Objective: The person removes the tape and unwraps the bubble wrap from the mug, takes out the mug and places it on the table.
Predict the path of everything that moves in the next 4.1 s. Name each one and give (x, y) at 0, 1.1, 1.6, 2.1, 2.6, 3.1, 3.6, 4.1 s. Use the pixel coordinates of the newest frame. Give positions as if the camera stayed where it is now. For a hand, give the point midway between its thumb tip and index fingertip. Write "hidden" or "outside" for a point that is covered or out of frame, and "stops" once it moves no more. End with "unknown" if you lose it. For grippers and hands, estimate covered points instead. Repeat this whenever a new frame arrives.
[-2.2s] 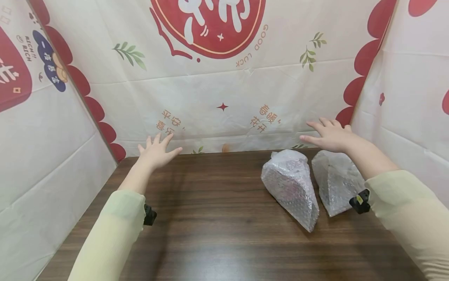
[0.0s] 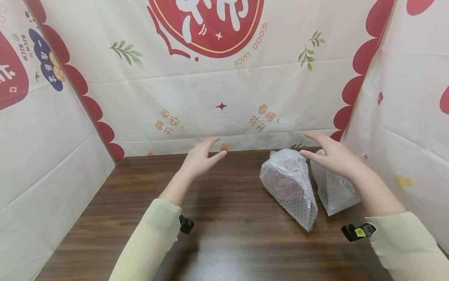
left hand: (230, 144) (257, 158) (265, 162) (272, 164) (279, 167) stops
right hand: (310, 143) (302, 154) (302, 159) (302, 161) (302, 163) stops

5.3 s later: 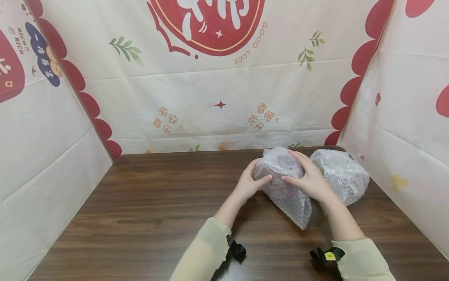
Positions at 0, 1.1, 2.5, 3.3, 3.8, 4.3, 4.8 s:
bubble wrap sheet: (283, 183) (265, 183) (239, 187) stops
left hand: (275, 168) (258, 168) (232, 173) (228, 175) (228, 175) (227, 175) (221, 174)
right hand: (292, 163) (274, 164) (246, 167) (243, 169) stops

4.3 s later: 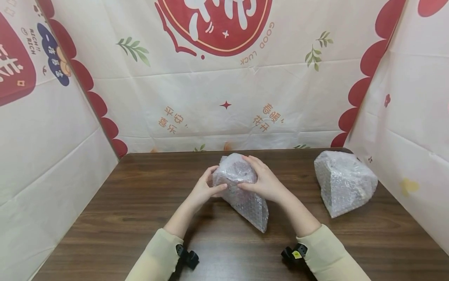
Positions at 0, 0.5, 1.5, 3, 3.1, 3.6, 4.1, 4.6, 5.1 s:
right hand: (247, 170) (247, 167) (231, 171) (233, 173) stops

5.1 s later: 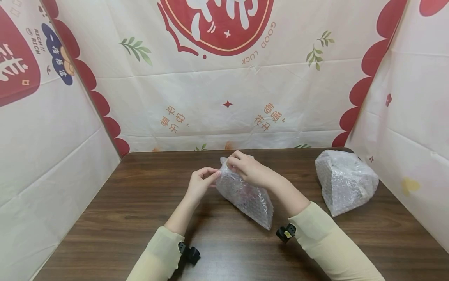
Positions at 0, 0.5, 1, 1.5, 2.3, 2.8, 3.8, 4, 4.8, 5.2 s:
right hand: (237, 170) (237, 171) (235, 176) (235, 175) (238, 176) (239, 173) (241, 163) (242, 162) (249, 167) (252, 170)

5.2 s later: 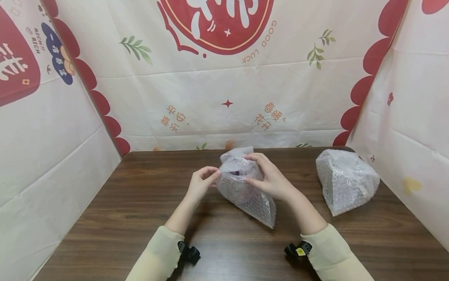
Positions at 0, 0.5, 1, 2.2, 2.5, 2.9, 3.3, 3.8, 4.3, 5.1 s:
left hand: (227, 172) (229, 168) (229, 169) (218, 171) (214, 172) (210, 174) (207, 164) (203, 158) (206, 164) (201, 162)
right hand: (252, 169) (256, 168) (258, 169) (257, 170) (257, 171) (257, 172) (257, 173) (257, 176) (256, 179) (263, 170)

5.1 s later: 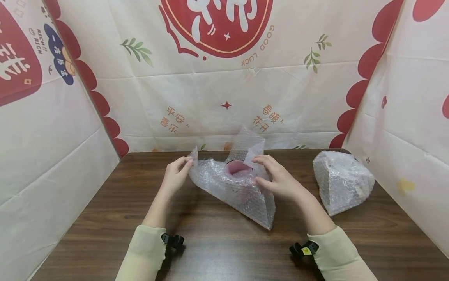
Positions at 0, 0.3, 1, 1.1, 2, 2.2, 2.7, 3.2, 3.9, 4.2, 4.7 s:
bubble wrap sheet: (238, 187) (239, 187) (240, 186) (240, 186) (242, 187) (242, 188) (242, 191) (243, 193) (240, 194) stops
left hand: (200, 162) (196, 162) (192, 167) (191, 167) (189, 170) (189, 171) (186, 172) (185, 178) (191, 187) (193, 194) (194, 199)
right hand: (261, 170) (268, 165) (277, 161) (279, 161) (294, 167) (297, 171) (297, 180) (297, 187) (291, 198) (290, 199) (289, 201)

